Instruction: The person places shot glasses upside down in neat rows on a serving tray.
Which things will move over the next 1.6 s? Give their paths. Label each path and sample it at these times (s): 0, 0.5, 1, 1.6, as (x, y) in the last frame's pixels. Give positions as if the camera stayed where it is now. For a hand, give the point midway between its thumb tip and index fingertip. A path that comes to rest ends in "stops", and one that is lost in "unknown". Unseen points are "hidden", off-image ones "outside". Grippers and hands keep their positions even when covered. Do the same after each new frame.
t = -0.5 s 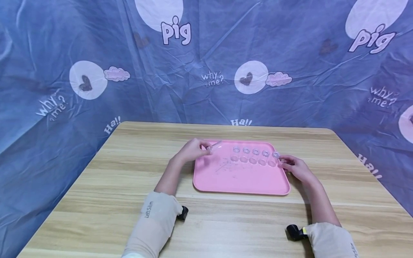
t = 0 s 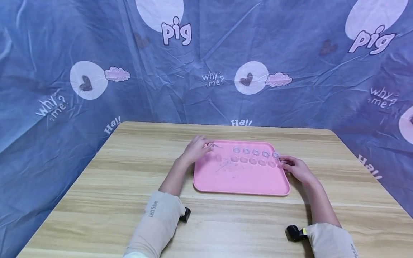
clear shot glass: (215, 151) (219, 152) (224, 153) (226, 154)
left hand: (217, 145) (224, 146) (231, 148) (233, 148)

